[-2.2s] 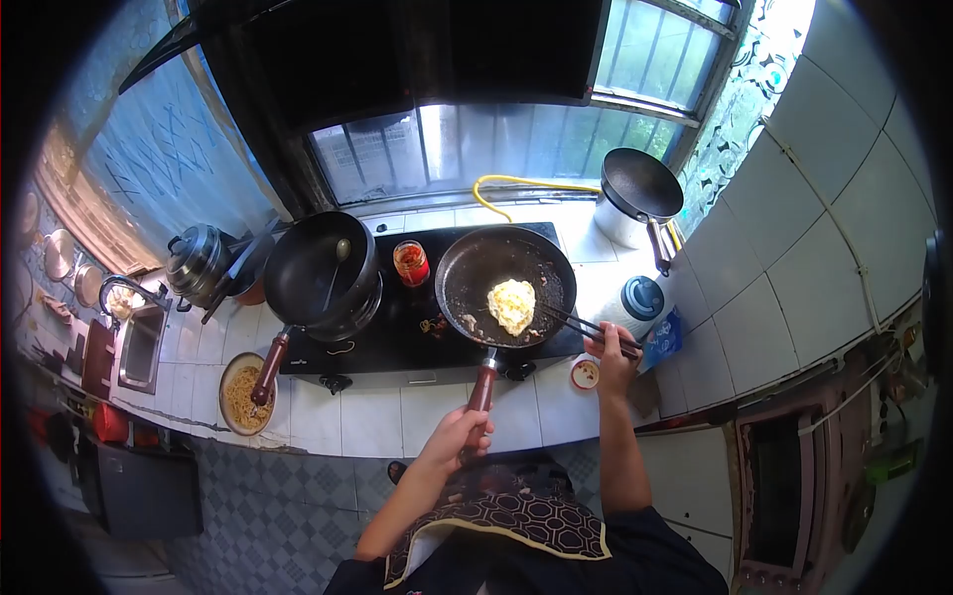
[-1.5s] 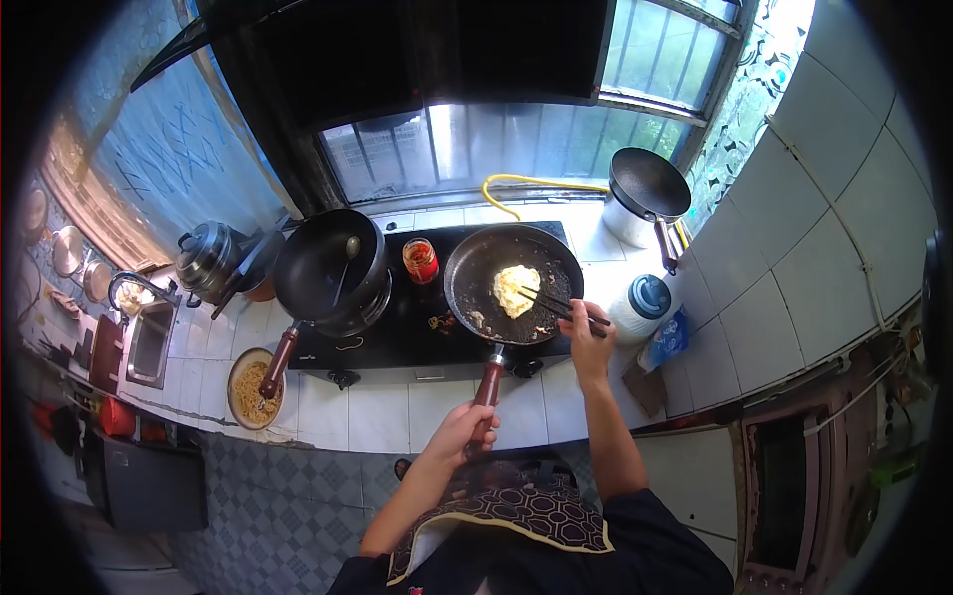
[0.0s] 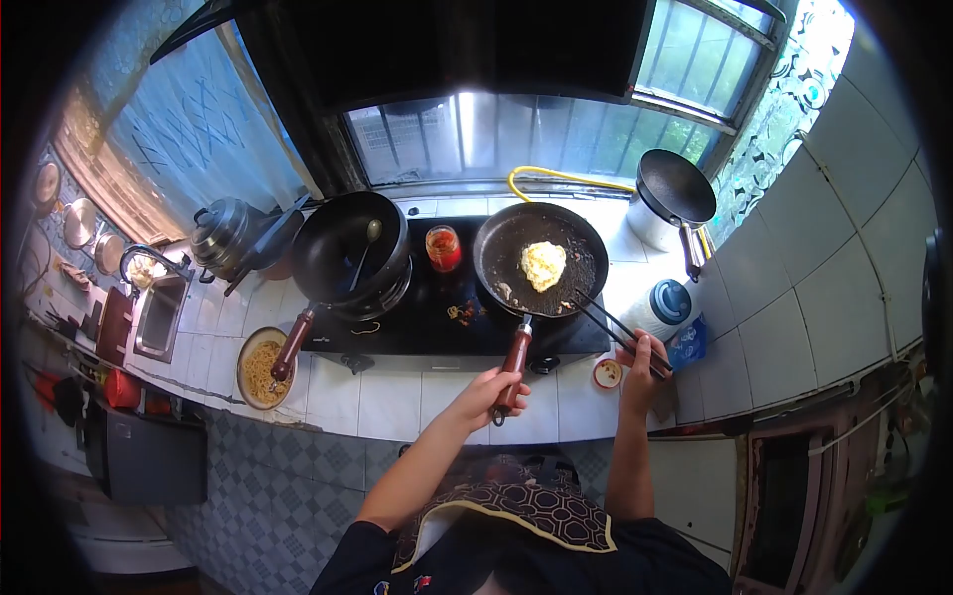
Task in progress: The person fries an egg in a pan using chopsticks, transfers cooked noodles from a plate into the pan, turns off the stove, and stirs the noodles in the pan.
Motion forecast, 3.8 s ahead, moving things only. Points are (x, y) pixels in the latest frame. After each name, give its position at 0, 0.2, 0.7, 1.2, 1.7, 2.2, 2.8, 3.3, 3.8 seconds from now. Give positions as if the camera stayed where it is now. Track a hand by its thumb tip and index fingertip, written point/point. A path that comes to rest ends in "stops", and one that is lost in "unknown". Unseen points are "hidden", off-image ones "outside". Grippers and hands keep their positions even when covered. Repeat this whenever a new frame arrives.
pair of long black chopsticks: (619, 332) (633, 333) (644, 334) (603, 304) (612, 330) (599, 301) (602, 273) (617, 283) (597, 281)
left hand: (514, 373)/(523, 372) (469, 334)/(480, 332) (451, 255)/(457, 251) (462, 310)/(462, 297) (622, 594)/outside (487, 434)/(496, 413) (457, 448)/(459, 432) (466, 442)/(465, 424) (473, 443)/(471, 422)
right hand: (647, 337)/(638, 333) (661, 340)/(653, 335) (674, 343)/(665, 338) (626, 306)/(619, 303) (641, 336)/(632, 331) (618, 297)/(610, 296) (629, 269)/(617, 269) (643, 279)/(632, 279) (612, 272)/(604, 273)

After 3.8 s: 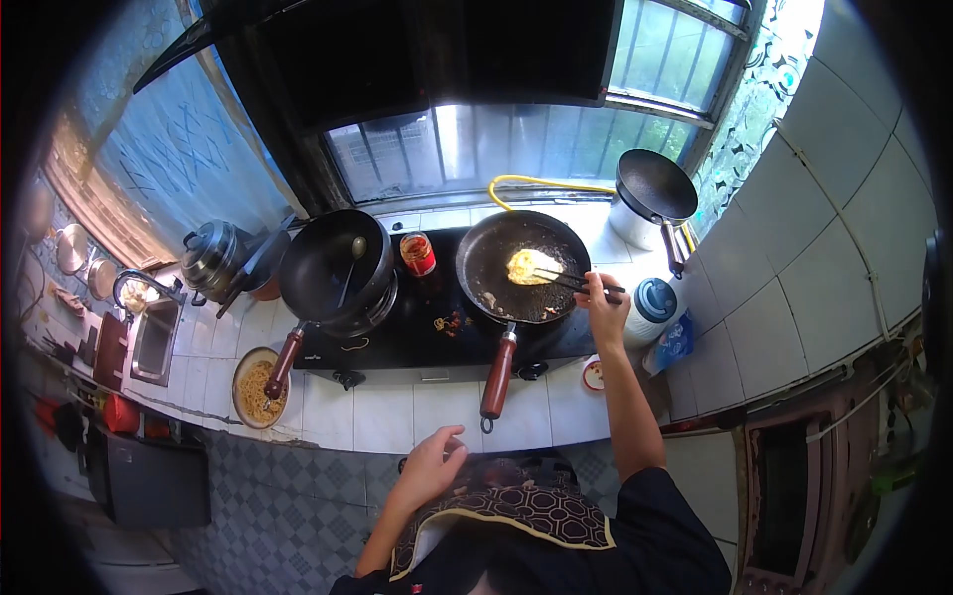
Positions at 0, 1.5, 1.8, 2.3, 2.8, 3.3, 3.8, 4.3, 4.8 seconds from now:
pair of long black chopsticks: (578, 284) (563, 262) (570, 265) (593, 325) (544, 301) (561, 291) (563, 288) (573, 304) (562, 273)
fried egg: (532, 268) (527, 275) (523, 274) (526, 272) (526, 271) (511, 273) (506, 267) (520, 267) (520, 267)
left hand: (463, 451)/(461, 430) (464, 457)/(462, 438) (464, 455)/(461, 437) (492, 395)/(492, 387) (497, 388)/(507, 383) (502, 379)/(515, 375) stops
right hand: (591, 274)/(584, 276) (568, 250)/(567, 255) (578, 254)/(576, 257) (606, 327)/(601, 324) (552, 295)/(548, 293) (586, 284)/(574, 283) (577, 280)/(565, 280) (592, 302)/(584, 299) (567, 263)/(561, 264)

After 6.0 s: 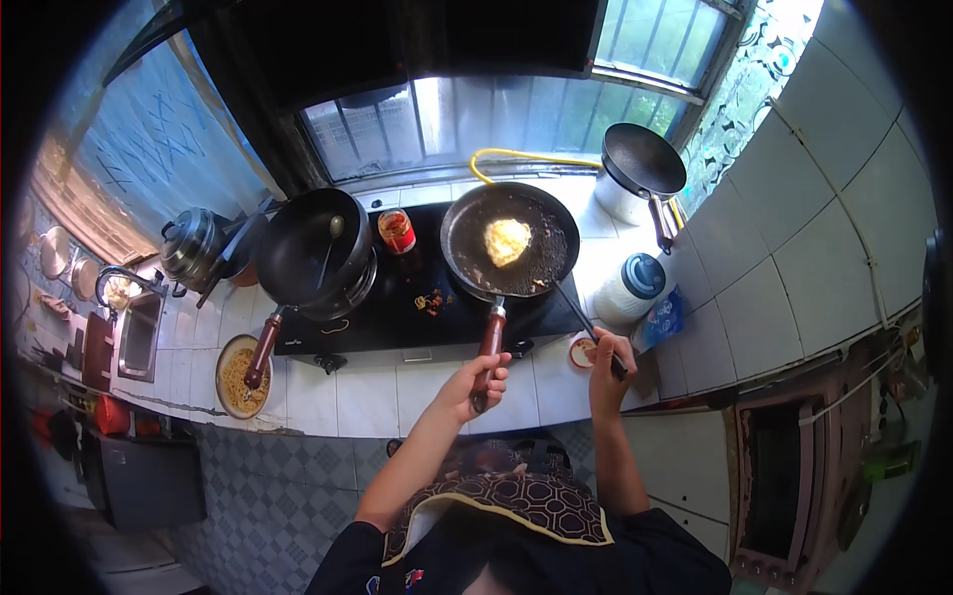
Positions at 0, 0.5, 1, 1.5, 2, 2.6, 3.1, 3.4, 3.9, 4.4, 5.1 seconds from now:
pair of long black chopsticks: (587, 324) (588, 379) (583, 370) (565, 337) (611, 320) (708, 281) (512, 248) (408, 321) (525, 284) (539, 247) (582, 259)
fried egg: (508, 241) (508, 241) (508, 241) (508, 241) (508, 241) (508, 241) (508, 241) (508, 241) (508, 241) (506, 239) (551, 247)
white plate with brown rim: (243, 376) (243, 376) (243, 376) (243, 376) (243, 376) (243, 376) (241, 376) (247, 378) (266, 438) (360, 439) (376, 371)
cooked noodles: (243, 381) (243, 381) (243, 381) (243, 381) (243, 381) (243, 381) (240, 378) (245, 380) (265, 437) (360, 440) (374, 373)
left hand: (496, 357)/(509, 357) (481, 356)/(499, 359) (480, 356)/(502, 359) (480, 355)/(501, 358) (474, 359)/(499, 363) (366, 390)/(390, 392) (243, 414)/(252, 404) (249, 416)/(258, 405) (270, 483)/(275, 464) (366, 501)/(365, 476) (354, 439)/(358, 409)
right hand: (605, 337)/(599, 333) (528, 358)/(529, 353) (516, 355)/(518, 353) (514, 356)/(521, 358) (585, 331)/(587, 333) (756, 362)/(734, 320) (573, 428)/(562, 339) (399, 516)/(432, 420) (532, 277)/(531, 273) (560, 242)/(553, 242) (603, 253)/(597, 253)

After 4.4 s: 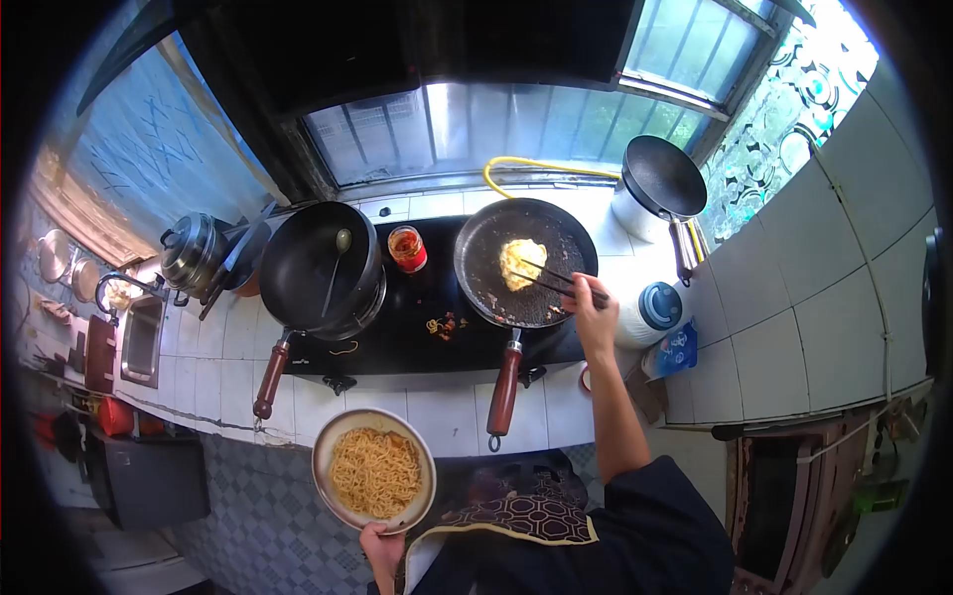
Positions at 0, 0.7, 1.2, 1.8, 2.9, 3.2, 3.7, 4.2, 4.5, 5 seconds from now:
pair of long black chopsticks: (560, 283) (604, 298) (621, 352) (548, 295) (616, 270) (569, 314) (590, 251) (632, 228) (589, 275) (582, 238)
fried egg: (523, 263) (569, 274) stops
white plate with brown rim: (374, 470) (391, 410) (433, 357) (464, 334) (471, 298) (484, 292) (481, 295) (480, 293) (480, 291) (484, 287)
cooked noodles: (374, 472) (389, 413) (430, 361) (460, 320) (483, 285) (499, 282) (496, 279) (500, 274) (497, 279) (504, 266)
left hand: (380, 526)/(377, 500) (369, 474)/(371, 440) (402, 414)/(409, 389) (432, 388)/(436, 367) (443, 348)/(447, 329) (459, 341)/(461, 320) (457, 345)/(457, 323) (454, 343)/(456, 323) (451, 339)/(453, 316) (450, 331)/(458, 313)
right hand: (582, 280)/(574, 278) (626, 294)/(619, 291) (643, 345)/(627, 335) (620, 286)/(593, 286) (660, 269)/(643, 266) (598, 314)/(580, 309) (638, 250)/(616, 249) (667, 220)/(646, 217) (623, 281)/(607, 276) (622, 240)/(607, 236)

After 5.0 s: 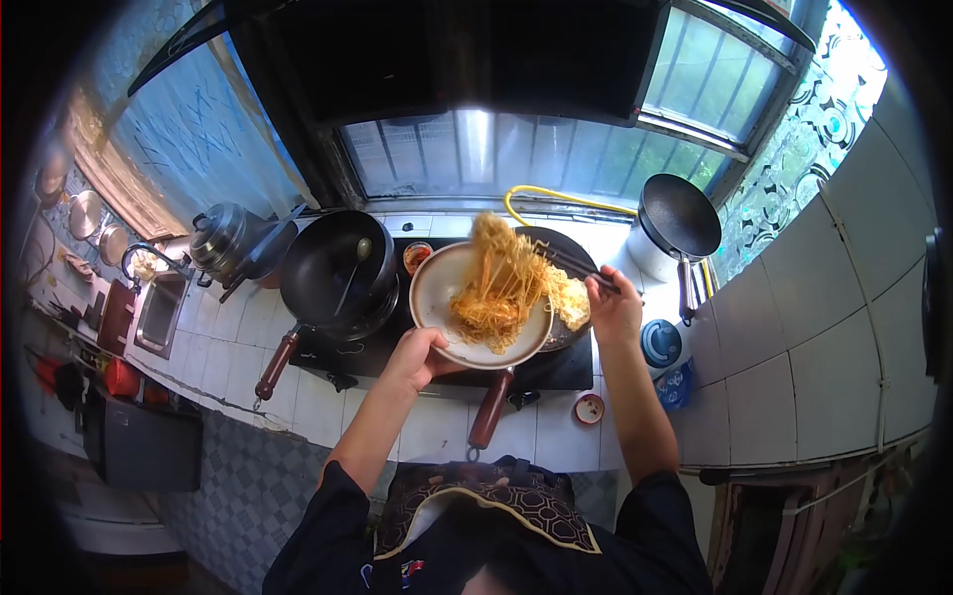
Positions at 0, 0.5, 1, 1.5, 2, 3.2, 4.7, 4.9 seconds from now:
pair of long black chopsticks: (581, 268) (616, 252) (597, 295) (623, 296) (588, 277) (642, 262) (627, 261) (610, 263)
white plate with brown rim: (481, 305) (481, 300) (485, 303) (469, 305) (492, 313) (477, 294) (503, 295) (504, 292)
left hand: (444, 341)/(456, 327) (448, 339)/(457, 319) (442, 344)/(453, 325) (426, 346)/(438, 330) (442, 349)/(455, 332) (434, 342)/(446, 319) (459, 341)/(473, 319) (460, 337)/(473, 316)
right hand: (619, 273)/(605, 268) (648, 245)/(627, 240) (631, 291)/(618, 287) (661, 289)/(643, 285) (617, 269)/(601, 269) (674, 252)/(659, 255) (685, 235)/(667, 244) (672, 241)/(655, 249)

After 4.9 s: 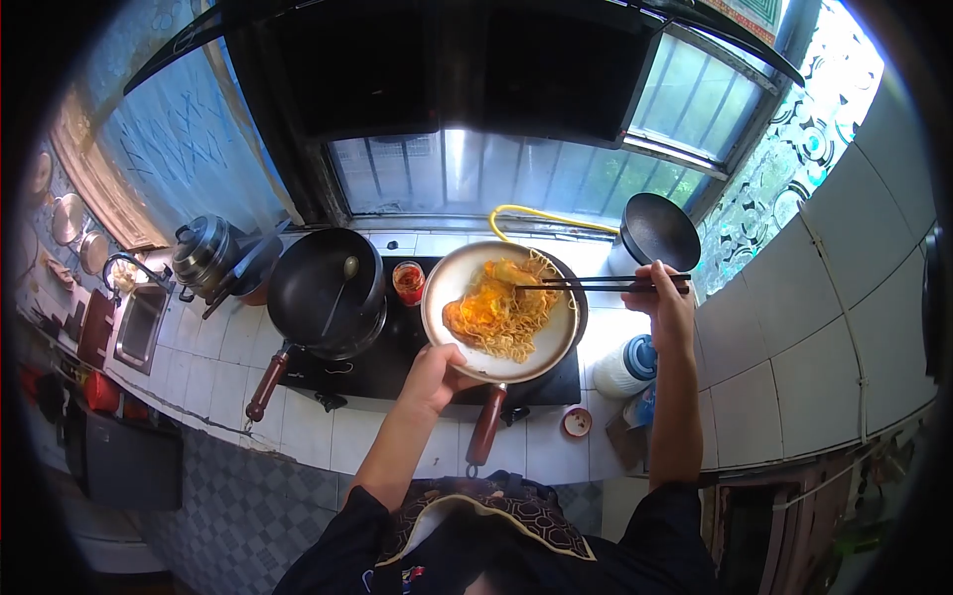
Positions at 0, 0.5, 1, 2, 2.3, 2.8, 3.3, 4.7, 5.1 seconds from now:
pair of long black chopsticks: (603, 284) (600, 262) (589, 320) (621, 263) (618, 307) (613, 262) (639, 197) (609, 278) (663, 182)
white plate with brown rim: (500, 312) (503, 308) (493, 308) (472, 337) (474, 330) (479, 351) (452, 358) (457, 353) (436, 366)
cooked noodles: (505, 308) (509, 310) (497, 304) (511, 300) (506, 311) (534, 288) (526, 298) stops
left hand: (459, 357)/(469, 336) (464, 351)/(477, 332) (453, 359)/(462, 335) (429, 378)/(441, 360) (426, 373)/(440, 354) (427, 388)/(441, 368) (403, 400)/(418, 379) (406, 395)/(419, 374) (391, 410)/(405, 389)
right hand: (662, 262)/(646, 270) (655, 239)/(633, 250) (628, 323)/(617, 319) (652, 262)/(640, 259) (651, 301)/(638, 295) (658, 265)/(644, 263) (703, 225)/(689, 216) (644, 275)/(628, 271) (722, 203)/(703, 190)

